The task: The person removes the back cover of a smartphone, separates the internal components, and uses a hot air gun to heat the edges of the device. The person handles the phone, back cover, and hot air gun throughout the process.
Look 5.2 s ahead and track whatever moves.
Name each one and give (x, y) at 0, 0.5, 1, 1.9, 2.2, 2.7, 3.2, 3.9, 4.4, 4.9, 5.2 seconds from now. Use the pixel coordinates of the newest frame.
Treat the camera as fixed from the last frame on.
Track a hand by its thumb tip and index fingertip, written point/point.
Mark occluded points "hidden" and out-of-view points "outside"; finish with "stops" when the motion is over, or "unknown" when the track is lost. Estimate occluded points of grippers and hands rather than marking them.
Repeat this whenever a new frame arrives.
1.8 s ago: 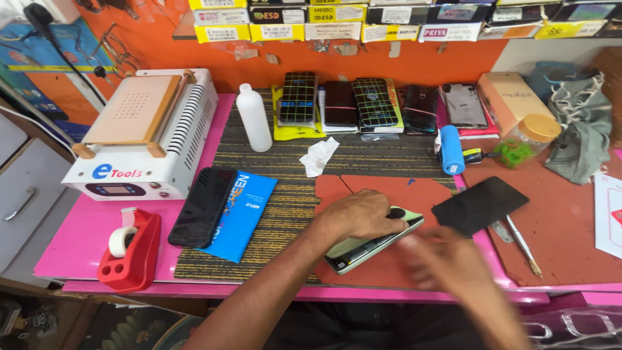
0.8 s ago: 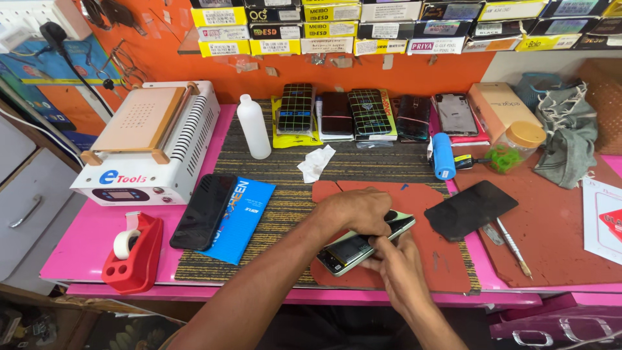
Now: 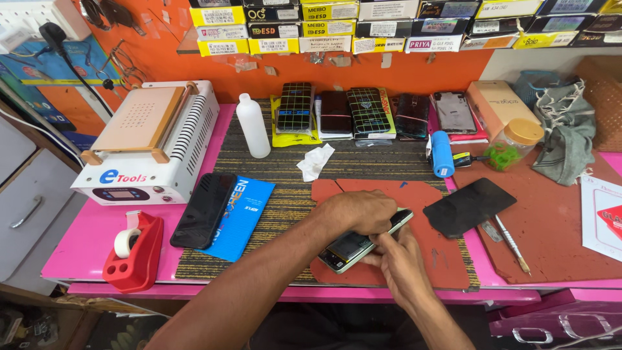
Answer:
smartphone body with exposed battery: (364, 246) (365, 256) (368, 250) (381, 235) (375, 232) (372, 266) (378, 237) (378, 241) stops
green phone back cover with gray inside: (365, 230) (363, 237) (382, 219) (379, 195) (375, 194) (373, 222) (363, 229) (355, 247) (360, 236) (352, 247) (351, 251)
left hand: (380, 228)/(377, 228) (391, 229)/(367, 229) (357, 251)/(366, 216) (357, 196)/(364, 185) (362, 191)/(366, 182) (393, 213)/(364, 168) (387, 204)/(374, 204) (388, 208)/(379, 188) (389, 208)/(378, 194) (385, 205)/(377, 195) (390, 210)/(379, 191)
right hand: (379, 232)/(376, 219) (383, 232)/(378, 221) (396, 230)/(380, 223) (383, 249)/(365, 221) (377, 248)/(371, 209) (377, 226)/(379, 206) (375, 238)/(378, 209) (373, 239)/(381, 212) (371, 239)/(381, 211) (371, 238)/(378, 213) (373, 239)/(384, 210)

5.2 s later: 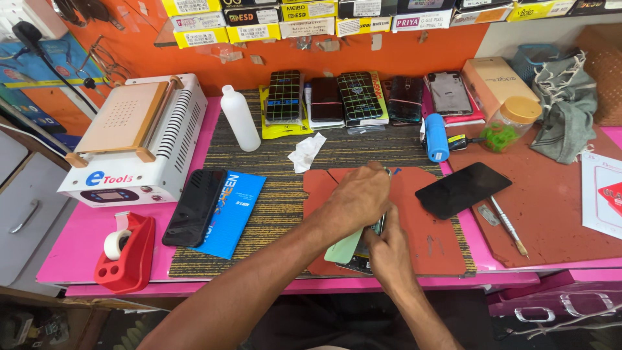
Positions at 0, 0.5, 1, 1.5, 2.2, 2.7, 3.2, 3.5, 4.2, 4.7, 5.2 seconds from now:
smartphone body with exposed battery: (370, 233) (367, 231) (363, 227) (370, 222) (392, 218) (428, 203) (426, 208) (434, 216) (398, 206) (434, 206) (431, 207)
green phone back cover with gray inside: (346, 243) (339, 240) (339, 236) (344, 211) (349, 216) (313, 220) (320, 205) (314, 186) (318, 192) stops
left hand: (384, 199)/(372, 180) (375, 191)/(371, 178) (368, 188)/(366, 169) (357, 179)/(359, 162) (343, 187)/(348, 176) (307, 188)/(312, 177) (311, 185)/(302, 164) (300, 171)/(284, 152) (303, 177)/(287, 156) stops
right hand: (367, 230)/(378, 200) (365, 230)/(378, 201) (360, 229)/(377, 203) (364, 227)/(376, 203) (387, 225)/(393, 195) (448, 196)/(425, 178) (462, 197)/(416, 183) (470, 215)/(421, 187) (381, 235)/(416, 191) (476, 205)/(429, 173) (473, 206)/(426, 175)

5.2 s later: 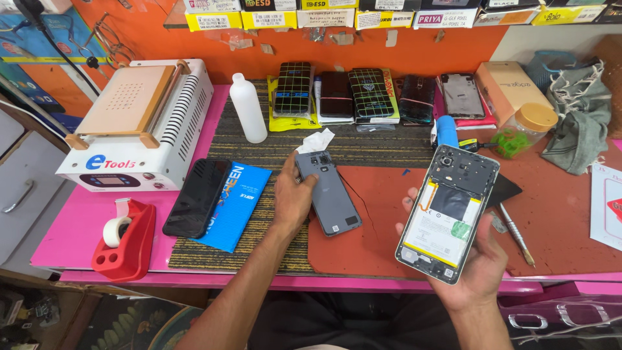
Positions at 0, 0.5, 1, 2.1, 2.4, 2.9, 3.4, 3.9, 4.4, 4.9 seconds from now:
smartphone body with exposed battery: (448, 214) (462, 221) (479, 246) (463, 248) (459, 247) (452, 248) (410, 229) (393, 216) (382, 215) (381, 209)
green phone back cover with gray inside: (328, 192) (331, 194) (336, 194) (339, 195) (339, 196) (346, 198) (341, 173) (330, 152) stops
left hand: (315, 177)/(294, 151) (315, 179)/(297, 151) (319, 178)/(301, 151) (321, 181)/(303, 153) (323, 181)/(303, 152) (334, 183)/(315, 158) (324, 164)/(303, 135) (397, 255)/(367, 191) (365, 248)/(368, 178) (362, 235)/(352, 167)
right hand: (494, 216)/(443, 180) (519, 225)/(453, 185) (559, 256)/(454, 196) (529, 245)/(436, 215) (520, 246)/(435, 212) (513, 246)/(427, 214) (441, 218)/(405, 210) (408, 223)/(399, 216) (414, 239)/(412, 224) (431, 211)/(431, 213)

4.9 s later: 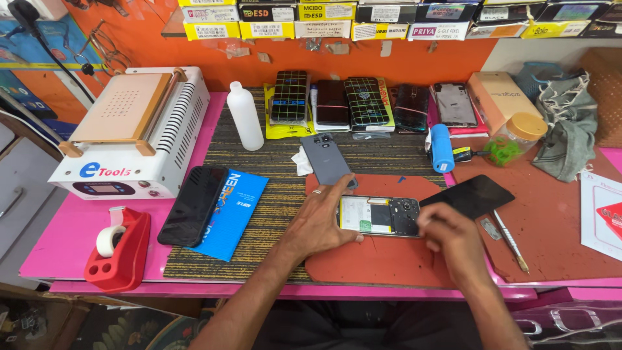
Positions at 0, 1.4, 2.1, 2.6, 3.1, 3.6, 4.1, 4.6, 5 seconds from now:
green phone back cover with gray inside: (328, 162) (328, 162) (328, 162) (328, 162) (328, 162) (331, 147) (346, 160) stops
slim silver screwdriver: (511, 241) (511, 241) (517, 245) (468, 220) (443, 200) (457, 202) (484, 228) (483, 243) (485, 245)
left hand: (359, 243)/(348, 175) (344, 174)/(341, 180) (317, 196)/(318, 192) (369, 179)/(322, 149) (371, 178)/(327, 144) (380, 177)/(338, 143) (402, 216)/(405, 209) (417, 225)/(420, 216) (420, 213)/(416, 205)
right hand: (426, 218)/(425, 220) (443, 206)/(445, 205) (511, 234)/(527, 227) (474, 217)/(499, 179) (452, 199)/(455, 177) (463, 200)/(475, 186) (485, 202)/(496, 187) (477, 213)/(480, 201) (476, 214)/(480, 203)

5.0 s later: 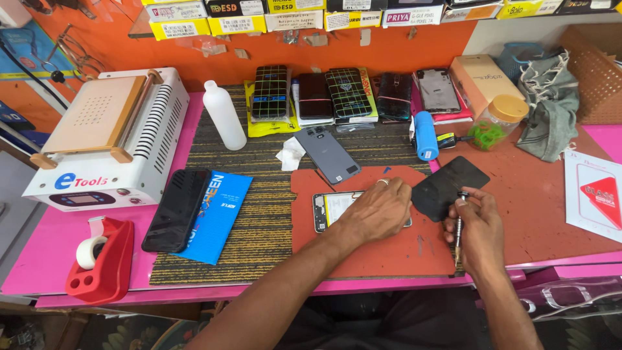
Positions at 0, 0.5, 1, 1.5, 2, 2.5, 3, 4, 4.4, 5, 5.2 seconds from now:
blue handheld rotary tool: (426, 135) (426, 135) (426, 135) (426, 135) (446, 143) (450, 222) (429, 228) (437, 287) stops
left hand: (404, 204)/(400, 196) (411, 268)/(428, 267) (341, 264)/(327, 229) (321, 204)/(319, 185) (325, 202)/(327, 197) (357, 238)/(341, 182) (350, 245)/(339, 183) (348, 248)/(340, 186) (348, 248)/(340, 186) (347, 244)/(341, 185) (345, 243)/(342, 184)
right hand: (459, 201)/(463, 190) (461, 201)/(468, 189) (458, 200)/(464, 188) (435, 162)/(448, 158) (462, 142)/(448, 141) (465, 234)/(443, 210) (440, 233)/(429, 211) (420, 244)/(422, 255) stops

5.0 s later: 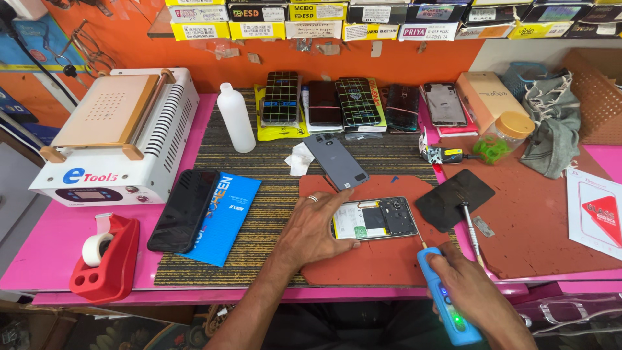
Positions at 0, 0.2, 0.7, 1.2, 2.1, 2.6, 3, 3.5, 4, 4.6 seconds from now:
blue handheld rotary tool: (447, 296) (447, 296) (435, 308) (429, 317) (435, 317) (378, 280) (378, 277) (375, 277) (374, 276) (376, 284)
left hand: (355, 250)/(350, 190) (353, 248)/(351, 189) (361, 226)/(364, 224) (310, 180)/(313, 186) (243, 177)/(248, 173) (318, 217)/(311, 203) (321, 220)/(313, 204) (321, 222)/(313, 208) (320, 223)/(313, 207) (311, 215)/(314, 206)
right hand: (428, 253)/(429, 265) (428, 254)/(429, 264) (425, 295)/(410, 270) (429, 313)/(412, 287) (433, 318)/(417, 290) (360, 259)/(373, 248) (361, 254)/(377, 253) (357, 256)/(376, 259) (354, 257)/(373, 250) (358, 265)/(370, 263)

